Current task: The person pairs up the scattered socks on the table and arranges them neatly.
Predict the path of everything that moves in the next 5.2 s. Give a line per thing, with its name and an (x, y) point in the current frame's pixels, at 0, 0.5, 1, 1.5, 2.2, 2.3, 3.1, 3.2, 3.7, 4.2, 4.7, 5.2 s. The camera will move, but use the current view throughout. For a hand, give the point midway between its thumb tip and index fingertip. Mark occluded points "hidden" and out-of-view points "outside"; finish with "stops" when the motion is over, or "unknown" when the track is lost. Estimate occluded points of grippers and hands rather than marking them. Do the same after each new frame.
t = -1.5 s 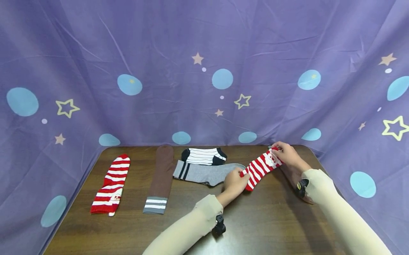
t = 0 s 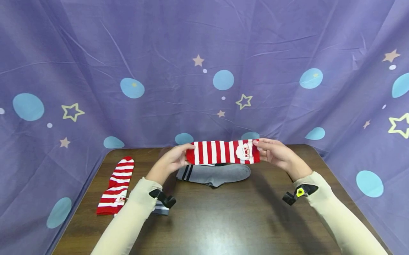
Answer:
red and white striped Santa sock: (223, 152) (220, 155) (216, 161) (212, 161) (211, 160) (211, 161) (214, 166) (215, 167) (214, 176) (211, 181) (209, 187) (210, 191)
left hand: (192, 147) (186, 149) (183, 155) (180, 154) (178, 154) (178, 155) (180, 160) (180, 162) (180, 171) (177, 175) (176, 182) (178, 186)
right hand: (250, 143) (248, 148) (242, 154) (238, 153) (238, 156) (238, 157) (240, 159) (242, 161) (238, 168) (236, 174) (234, 179) (234, 182)

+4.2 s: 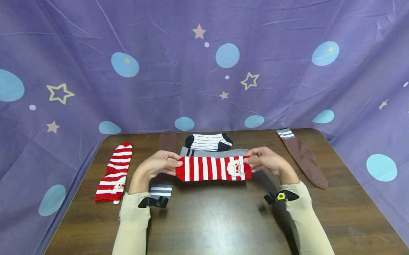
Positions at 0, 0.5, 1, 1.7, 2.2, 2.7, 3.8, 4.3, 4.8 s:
red and white striped Santa sock: (213, 169) (212, 176) (213, 180) (213, 181) (213, 180) (214, 181) (178, 192) stops
left hand: (177, 163) (177, 170) (179, 174) (178, 176) (179, 174) (179, 175) (177, 164) (127, 151) (106, 173)
right hand: (240, 162) (238, 166) (238, 170) (237, 174) (237, 173) (238, 174) (238, 171) (207, 134) (159, 127)

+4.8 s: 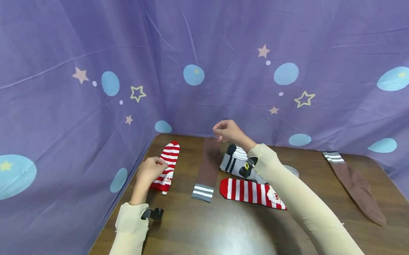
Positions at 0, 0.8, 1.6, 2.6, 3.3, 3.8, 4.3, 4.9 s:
red and white striped Santa sock: (167, 166) (167, 164) (173, 167) (175, 160) (175, 155) (186, 149) (213, 149) (237, 155)
left hand: (160, 166) (163, 185) (163, 186) (156, 173) (149, 160) (158, 148) (183, 144) (205, 146)
right hand: (209, 131) (186, 143) (182, 148) (186, 150) (188, 144) (201, 139) (230, 139) (256, 148)

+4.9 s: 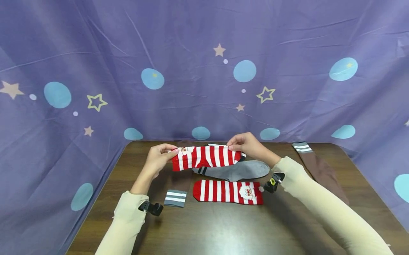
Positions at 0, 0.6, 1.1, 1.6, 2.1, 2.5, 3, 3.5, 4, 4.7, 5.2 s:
red and white striped Santa sock: (206, 157) (219, 161) (220, 162) (222, 163) (227, 161) (225, 151) (227, 152) (233, 153) (228, 155) (223, 160) (224, 169)
left hand: (173, 151) (185, 153) (189, 154) (205, 146) (210, 142) (206, 148) (198, 153) (199, 162) (193, 157) (189, 155) (191, 162)
right hand: (223, 148) (237, 154) (238, 155) (219, 146) (218, 147) (222, 137) (241, 131) (248, 135) (248, 144) (249, 155) (248, 164)

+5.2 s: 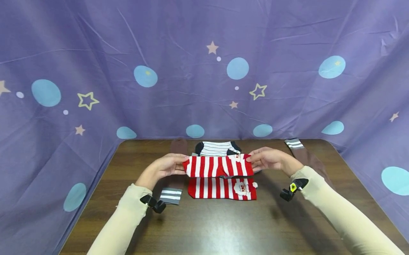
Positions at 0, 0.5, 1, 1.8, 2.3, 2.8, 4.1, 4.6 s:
red and white striped Santa sock: (218, 166) (221, 173) (221, 180) (221, 186) stops
left hand: (185, 160) (188, 166) (188, 172) (190, 178) (190, 179) stops
right hand: (242, 160) (245, 167) (245, 174) (245, 179) stops

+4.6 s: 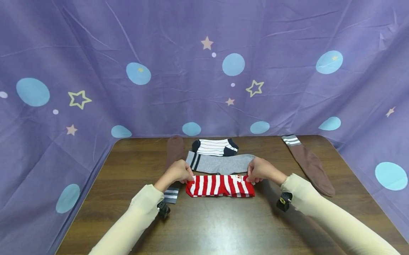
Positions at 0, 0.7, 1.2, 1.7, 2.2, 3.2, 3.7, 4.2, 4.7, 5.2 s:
brown sock with striped gray cuff: (310, 164) (310, 164) (310, 164) (310, 164) (310, 164) (309, 164) (309, 164) (309, 164) (306, 162) (295, 154)
left hand: (188, 180) (187, 180) (189, 176) (229, 159) (277, 170) (303, 177) unknown
right hand: (244, 180) (243, 180) (244, 179) (264, 150) (284, 137) (285, 146) (287, 147) (283, 146) (288, 141) (301, 138)

